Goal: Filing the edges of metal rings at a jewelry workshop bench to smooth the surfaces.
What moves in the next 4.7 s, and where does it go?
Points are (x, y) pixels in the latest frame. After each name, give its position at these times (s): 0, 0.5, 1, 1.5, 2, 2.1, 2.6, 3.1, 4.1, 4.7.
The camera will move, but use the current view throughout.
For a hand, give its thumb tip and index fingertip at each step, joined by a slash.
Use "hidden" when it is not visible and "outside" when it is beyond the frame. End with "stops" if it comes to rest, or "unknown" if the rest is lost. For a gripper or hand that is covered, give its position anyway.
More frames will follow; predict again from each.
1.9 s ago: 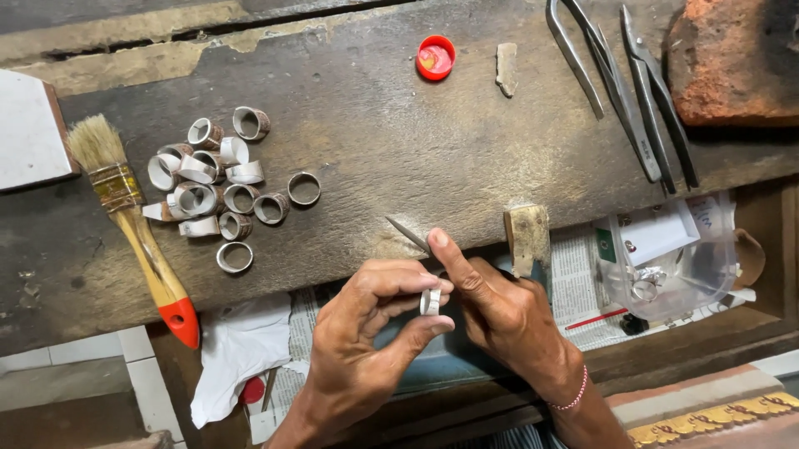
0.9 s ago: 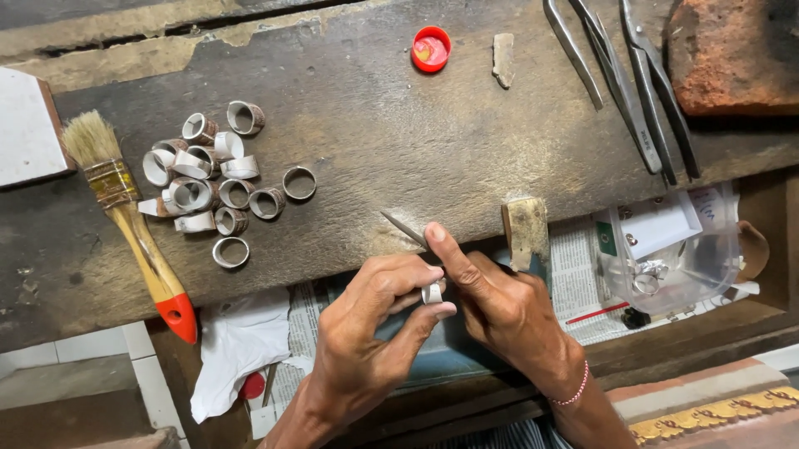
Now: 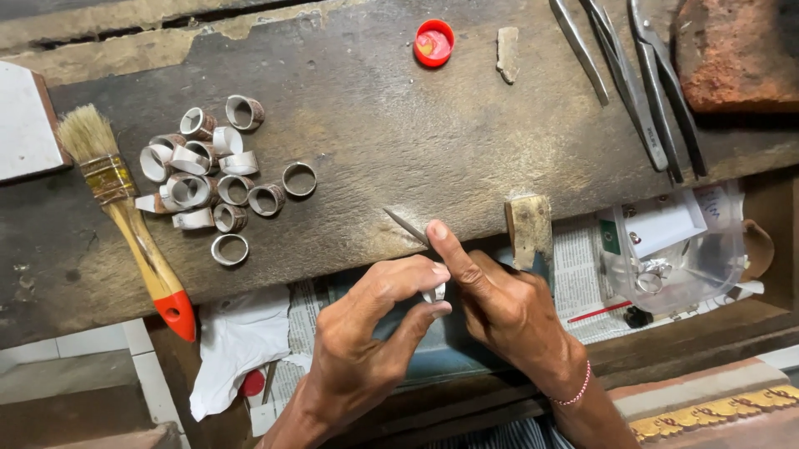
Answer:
silver metal ring: (434, 292) (436, 288) (436, 288) (436, 287) (437, 290) (437, 288) (436, 289) (436, 292) (420, 266) (423, 245)
slim metal hand file: (409, 227) (410, 227) (409, 229) (407, 227) (407, 229) (409, 229) (408, 230) (408, 230) (413, 218) (426, 209)
left hand: (443, 307)/(440, 279) (447, 308)/(436, 272) (444, 304)/(435, 275) (444, 302)/(436, 274) (451, 306)/(444, 275) (450, 305)/(440, 273) (451, 307)/(441, 276) (447, 307)/(443, 273) (428, 282)/(418, 272) (428, 258)/(426, 256)
right hand: (456, 276)/(439, 232) (454, 278)/(440, 232) (456, 275)/(439, 231) (456, 275)/(440, 232) (454, 279)/(440, 233) (453, 278)/(440, 232) (451, 279)/(439, 233) (448, 281)/(440, 233) (472, 277)/(445, 237) (486, 269)/(457, 229)

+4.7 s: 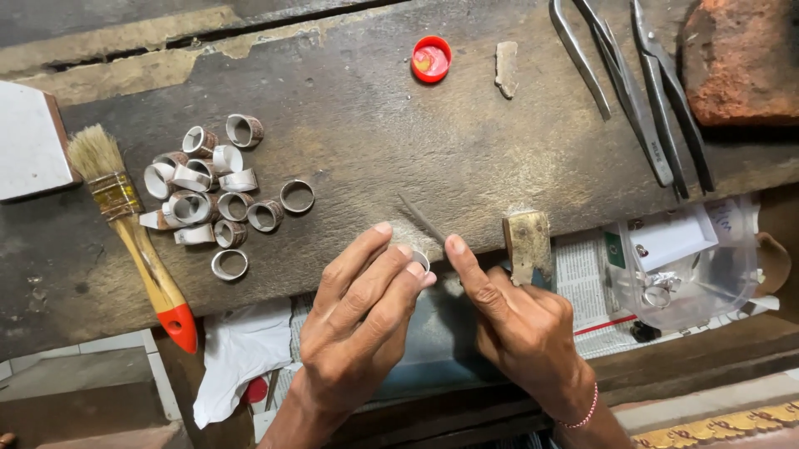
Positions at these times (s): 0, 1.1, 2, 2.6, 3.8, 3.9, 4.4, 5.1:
silver metal ring: (418, 263) (402, 257) (401, 250) (407, 251) stops
slim metal hand file: (424, 223) (428, 229) (407, 236) (405, 234) (409, 233) (410, 238) (409, 235) (402, 222)
left hand: (423, 276)/(420, 274) (405, 270)/(391, 248) (399, 265)/(394, 242) (404, 264)/(400, 248) (405, 264)/(404, 248) stops
right hand: (485, 283)/(455, 244) (483, 286)/(459, 249) (481, 292)/(436, 257) (482, 294)/(437, 257) (466, 297)/(439, 260) (467, 309)/(441, 269) (467, 300)/(440, 260) (461, 292)/(435, 247)

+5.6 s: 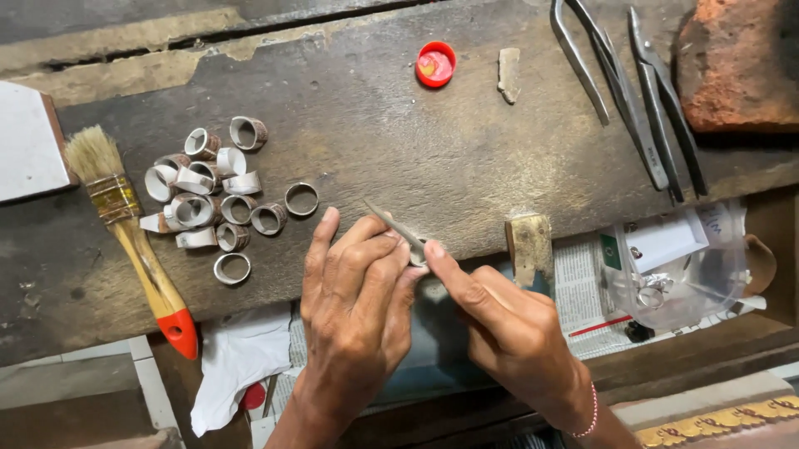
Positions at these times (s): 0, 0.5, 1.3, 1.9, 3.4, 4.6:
slim metal hand file: (398, 228) (401, 222) (425, 233) (433, 249) (421, 249) (432, 251)
right hand: (468, 291)/(436, 253) (465, 290)/(440, 248) (486, 297)/(464, 258) (496, 315)/(473, 277) (482, 314)/(454, 278) (494, 315)/(470, 278)

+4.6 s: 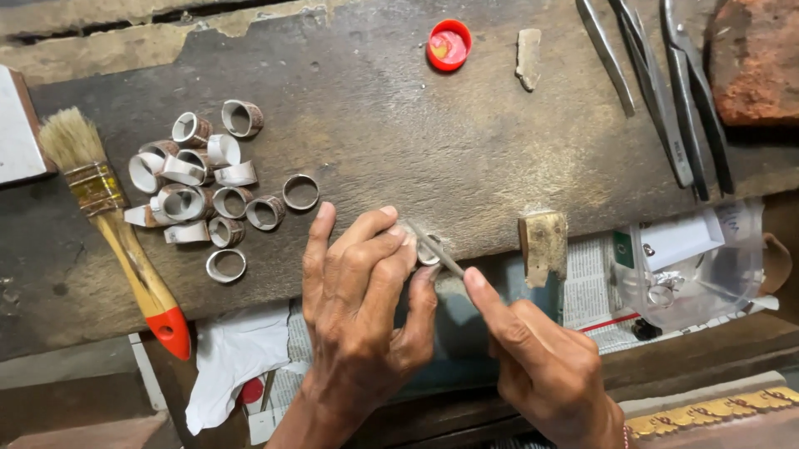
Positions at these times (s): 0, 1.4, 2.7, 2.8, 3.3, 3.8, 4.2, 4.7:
silver metal ring: (428, 251) (432, 251) (427, 258) (429, 261) (425, 256) (425, 260) (428, 258) (446, 256)
slim metal hand file: (437, 249) (421, 210) (418, 242) (407, 230) (409, 226) (406, 231) (422, 250) (442, 218)
right hand: (500, 318)/(477, 280) (480, 292)/(456, 248) (491, 305)/(452, 268) (495, 295)/(443, 259) (493, 294)/(445, 249) (489, 291)/(440, 256) (494, 309)/(457, 273) (496, 299)/(477, 258)

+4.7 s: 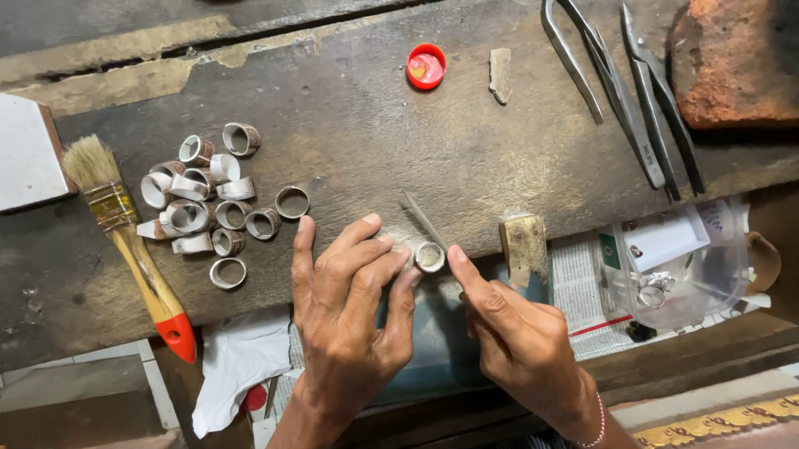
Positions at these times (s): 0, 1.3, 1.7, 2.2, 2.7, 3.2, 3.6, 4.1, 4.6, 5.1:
silver metal ring: (429, 257) (414, 259) stops
slim metal hand file: (428, 223) (424, 263) (423, 253) (428, 256) (426, 265) (418, 262) (425, 258) (421, 261) (438, 245) (407, 233)
left hand: (410, 265)/(406, 259) (403, 265)/(404, 257) (407, 266)/(405, 259) (406, 268)/(405, 264) (408, 268)/(405, 267) (404, 266)/(402, 267) (406, 267)/(403, 266) (407, 272)/(406, 265) (429, 278)/(404, 246) (415, 268)/(411, 263)
right hand: (483, 298)/(461, 259) (483, 313)/(455, 283) (486, 316)/(462, 277) (484, 323)/(465, 283) (494, 325)/(463, 292) (479, 325)/(450, 290) (487, 322)/(461, 286) (491, 324)/(455, 288) (482, 315)/(474, 275) (470, 294)/(439, 260)

